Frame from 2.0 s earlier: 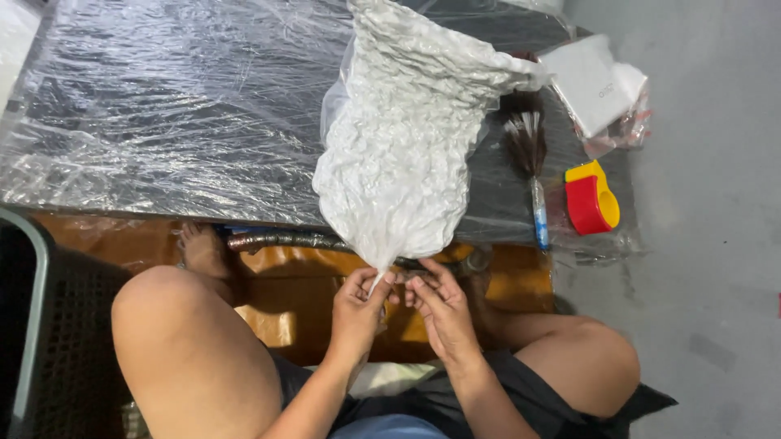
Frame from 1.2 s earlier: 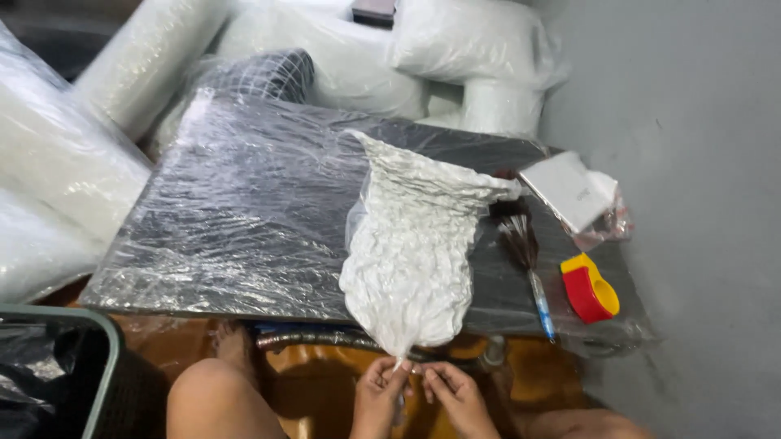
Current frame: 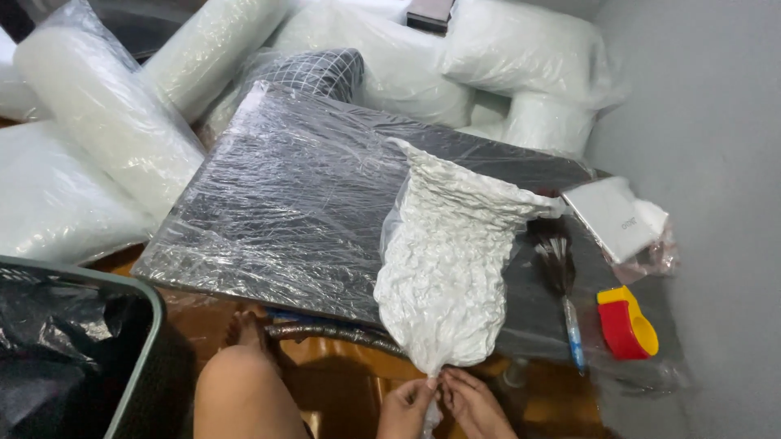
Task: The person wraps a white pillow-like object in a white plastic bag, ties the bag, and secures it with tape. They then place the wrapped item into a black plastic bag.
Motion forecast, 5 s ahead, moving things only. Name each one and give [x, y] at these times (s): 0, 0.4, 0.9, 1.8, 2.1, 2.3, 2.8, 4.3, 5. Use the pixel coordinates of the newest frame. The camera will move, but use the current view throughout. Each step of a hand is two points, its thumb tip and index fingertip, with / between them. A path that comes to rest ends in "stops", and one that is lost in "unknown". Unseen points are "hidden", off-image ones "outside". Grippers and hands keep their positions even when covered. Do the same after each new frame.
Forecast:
white pillow in plastic bag: [448, 254] [446, 258] [443, 256] [468, 239] [478, 233] [489, 227] [484, 219] [464, 219] [463, 224]
left hand: [435, 380]/[440, 390] [426, 385]/[436, 401] [421, 382]/[417, 387] [455, 361]/[443, 362] [457, 331]/[467, 315] [480, 291]/[494, 281] [475, 267]/[495, 238] [469, 237]/[452, 245] [475, 307]/[458, 249]
right hand: [446, 377]/[442, 371] [418, 401]/[419, 414] [400, 377]/[394, 383] [483, 338]/[473, 314] [494, 324]/[496, 308] [505, 312]/[514, 305] [514, 288]/[524, 281] [469, 245]/[472, 259] [472, 244]/[470, 260]

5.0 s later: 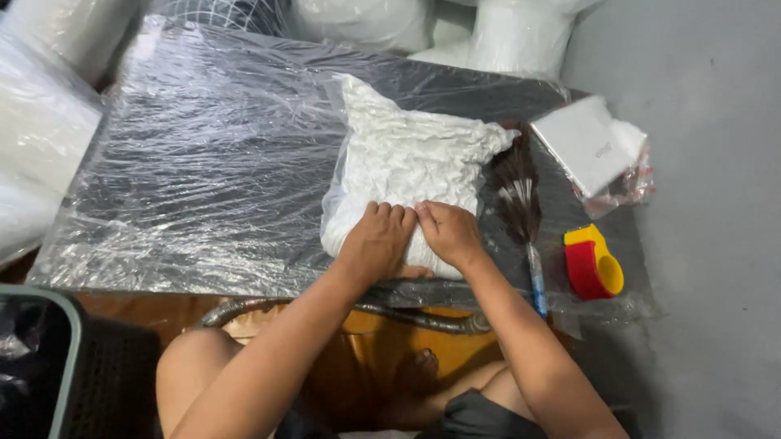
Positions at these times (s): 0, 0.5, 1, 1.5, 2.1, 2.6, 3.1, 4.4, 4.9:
white pillow in plastic bag: [409, 187] [410, 175] [408, 166] [412, 162] [421, 149] [412, 148] [416, 153] [407, 218] [397, 207]
left hand: [427, 279]/[406, 215] [433, 259]/[407, 208] [443, 227]/[416, 171] [445, 206]/[412, 171] [446, 155]/[413, 146] [382, 90]/[357, 85] [365, 121]/[353, 139] [412, 180]/[401, 186] [421, 144]/[408, 157]
right hand: [420, 209]/[421, 225] [408, 280]/[427, 200] [413, 250]/[424, 185] [425, 224]/[431, 167] [423, 183]/[431, 143] [416, 197]/[429, 135] [427, 202]/[431, 139] [430, 171]/[419, 166] [410, 143]/[414, 156]

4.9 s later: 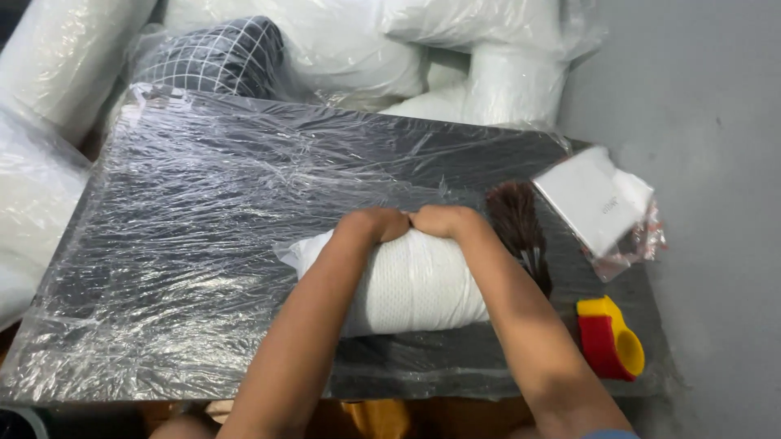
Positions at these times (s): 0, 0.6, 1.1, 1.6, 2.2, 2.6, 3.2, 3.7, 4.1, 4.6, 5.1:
white pillow in plastic bag: [397, 280] [397, 274] [396, 294] [402, 302] [397, 301] [397, 310] [400, 323] [410, 344] [403, 349] [402, 364] [404, 317]
left hand: [420, 213]/[406, 221] [407, 218]/[397, 225] [406, 238]/[389, 246] [409, 273]/[397, 266] [409, 255]/[393, 261] [407, 255]/[392, 258] [440, 297]/[396, 263] [438, 368]/[393, 285] [430, 388]/[391, 308] [425, 422]/[390, 337] [419, 385]/[394, 298]
right hand: [408, 217]/[413, 225] [395, 231]/[409, 229] [415, 250]/[406, 256] [406, 266]/[404, 252] [414, 236]/[414, 246] [393, 331]/[401, 257] [399, 366]/[413, 270] [404, 405]/[424, 288] [407, 415]/[422, 310] [414, 418]/[426, 328] [411, 361]/[424, 302]

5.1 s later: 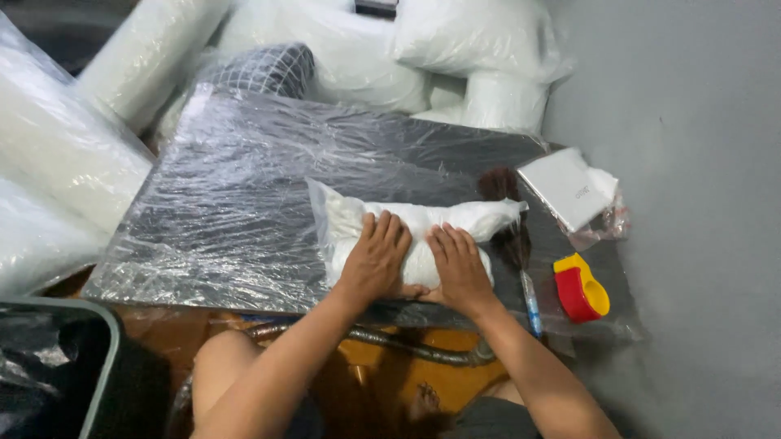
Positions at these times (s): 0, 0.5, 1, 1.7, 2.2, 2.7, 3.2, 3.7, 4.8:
left hand: [422, 297]/[404, 229] [425, 297]/[418, 225] [422, 300]/[415, 237] [429, 290]/[440, 226] [429, 293]/[434, 234] [430, 295]/[430, 225] [429, 295]/[424, 232] [427, 297]/[429, 226] [427, 293]/[431, 228]
right hand: [416, 292]/[428, 236] [417, 293]/[428, 239] [439, 315]/[426, 227] [446, 291]/[439, 226] [438, 245]/[437, 211] [435, 234]/[434, 207] [433, 250]/[434, 211] [433, 289]/[434, 217] [429, 288]/[436, 217]

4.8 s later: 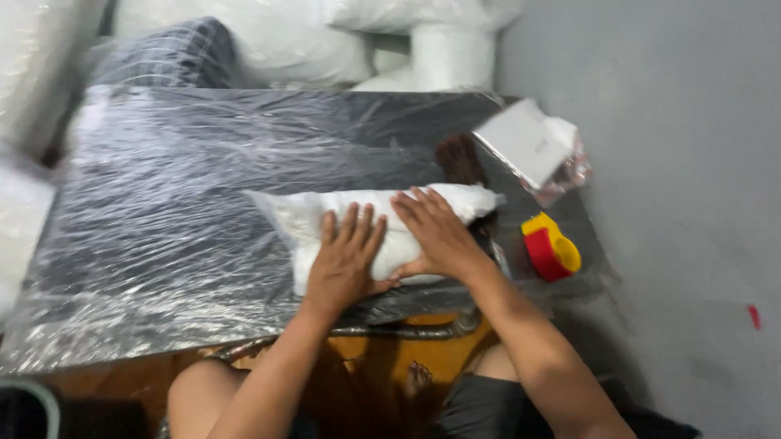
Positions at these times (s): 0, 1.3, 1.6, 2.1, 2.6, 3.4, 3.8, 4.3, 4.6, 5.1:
red and yellow tape dispenser: [550, 248] [560, 234] [559, 194] [408, 195] [394, 206] [386, 213] [387, 210] [381, 210] [383, 219] [396, 254]
left hand: [393, 287]/[385, 218] [401, 291]/[387, 229] [397, 291]/[386, 230] [396, 290]/[384, 231] [394, 290]/[382, 231] [398, 293]/[373, 228] [399, 290]/[375, 228] [400, 290]/[374, 225] [400, 291]/[372, 226] [396, 289]/[367, 221]
right hand: [395, 282]/[389, 204] [551, 247]/[567, 254] [563, 184]/[560, 198] [411, 161]/[411, 177] [376, 168]/[389, 191] [350, 184]/[376, 201] [352, 182]/[379, 197] [337, 182]/[375, 192] [348, 198]/[375, 215] [383, 236]/[391, 247]

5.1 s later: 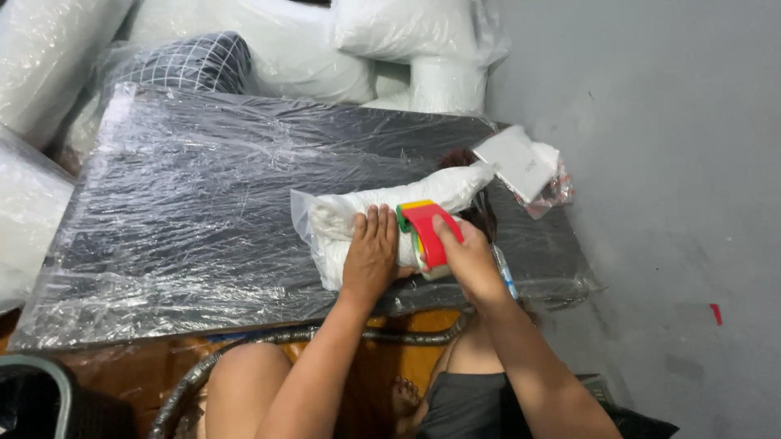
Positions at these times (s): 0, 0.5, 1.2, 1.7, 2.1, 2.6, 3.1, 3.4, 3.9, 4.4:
white pillow in plastic bag: [388, 229] [389, 224] [395, 231] [397, 234] [405, 246] [412, 255] stops
red and yellow tape dispenser: [430, 237] [443, 311] [439, 323] [434, 328] [434, 345] [435, 351] [437, 351] [433, 353] [440, 345] [431, 348]
left hand: [415, 278]/[392, 214] [413, 272]/[392, 212] [411, 280]/[409, 221] [425, 270]/[409, 223] [427, 296]/[421, 249] [429, 302]/[425, 264] [427, 305]/[426, 271] [426, 305]/[426, 273] [424, 297]/[422, 258] [424, 297]/[424, 263]
right hand: [424, 216]/[424, 231] [452, 305]/[449, 315] [449, 322]/[441, 322] [442, 326]/[437, 329] [440, 342]/[436, 350] [444, 341]/[433, 343] [450, 336]/[435, 336] [442, 346]/[431, 349] [449, 335]/[436, 337] [435, 338]/[428, 346]

